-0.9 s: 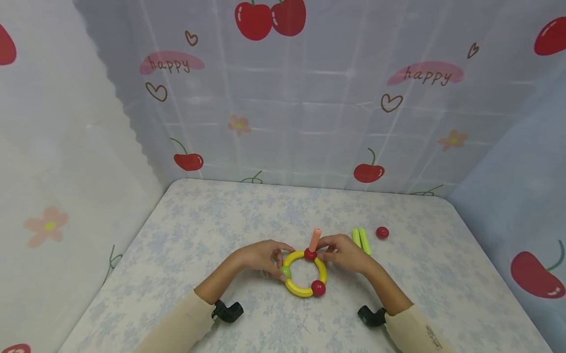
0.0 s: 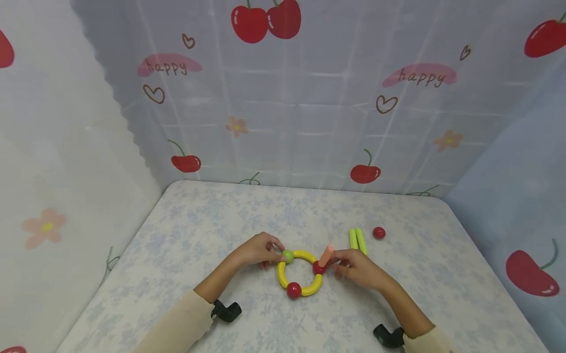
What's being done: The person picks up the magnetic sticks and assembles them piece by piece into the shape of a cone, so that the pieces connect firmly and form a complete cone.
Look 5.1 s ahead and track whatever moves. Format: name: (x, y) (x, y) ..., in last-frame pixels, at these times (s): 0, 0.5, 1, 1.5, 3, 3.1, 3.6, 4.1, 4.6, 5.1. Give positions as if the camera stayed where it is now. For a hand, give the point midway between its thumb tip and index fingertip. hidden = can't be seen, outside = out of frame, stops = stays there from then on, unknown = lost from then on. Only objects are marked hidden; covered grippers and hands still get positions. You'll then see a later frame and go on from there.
peach magnetic stick: (326, 256) (328, 266) (327, 276) stops
lime green magnetic stick: (362, 241) (362, 241) (362, 241) (362, 241) (362, 241) (361, 236) (339, 231) (323, 232) (312, 236) (310, 237)
left hand: (288, 257) (297, 252) (304, 252) (293, 258) stops
right hand: (331, 267) (333, 276) (332, 283) (351, 251) (364, 239) (363, 237) (343, 233) (325, 237) (314, 240) (312, 242)

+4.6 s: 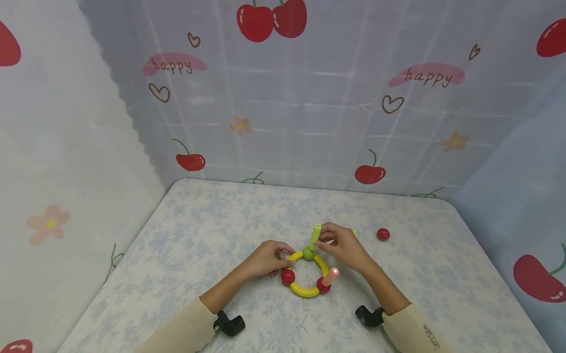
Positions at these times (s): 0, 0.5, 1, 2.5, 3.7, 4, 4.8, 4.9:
peach magnetic stick: (330, 277) (330, 277) (330, 278) (303, 277) (292, 268) stops
lime green magnetic stick: (315, 236) (313, 238) (313, 237) (339, 258) (337, 276) stops
lime green magnetic stick: (355, 233) (355, 233) (355, 233) (355, 233) (355, 233) (355, 233) (352, 245) (348, 246)
right hand: (317, 241) (315, 243) (316, 250) (343, 264) (349, 249) (357, 236) (353, 244) (349, 245)

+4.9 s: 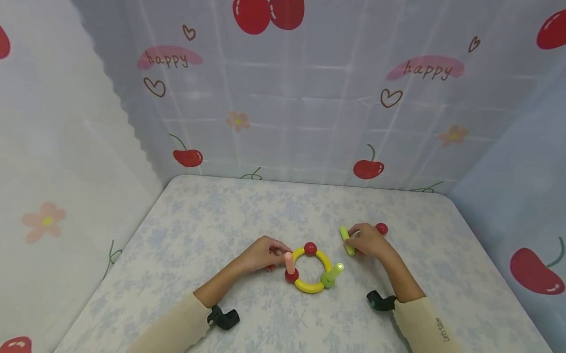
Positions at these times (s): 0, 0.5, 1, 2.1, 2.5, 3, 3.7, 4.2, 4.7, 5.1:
lime green magnetic stick: (347, 241) (331, 232) (319, 235) (314, 237) stops
red magnetic ball: (381, 228) (381, 228) (381, 228) (381, 228) (381, 228) (381, 228) (380, 229) (372, 229) (353, 220) (337, 219)
right hand: (347, 240) (333, 233) (321, 238) (318, 238) (344, 223) (375, 214) (381, 226) (373, 226) (354, 219) (339, 219)

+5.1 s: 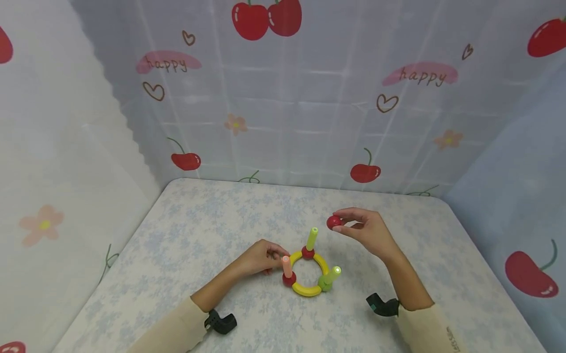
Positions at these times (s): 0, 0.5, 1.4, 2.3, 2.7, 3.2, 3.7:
peach magnetic stick: (287, 267) (287, 267) (288, 266) (296, 264) stops
red magnetic ball: (334, 223) (320, 226) (318, 226) (310, 243) stops
left hand: (290, 259) (290, 259) (290, 267) (303, 262) (304, 262) (298, 250) (304, 243)
right hand: (336, 222) (323, 226) (321, 225) (314, 242) (313, 245) (328, 231) (342, 273)

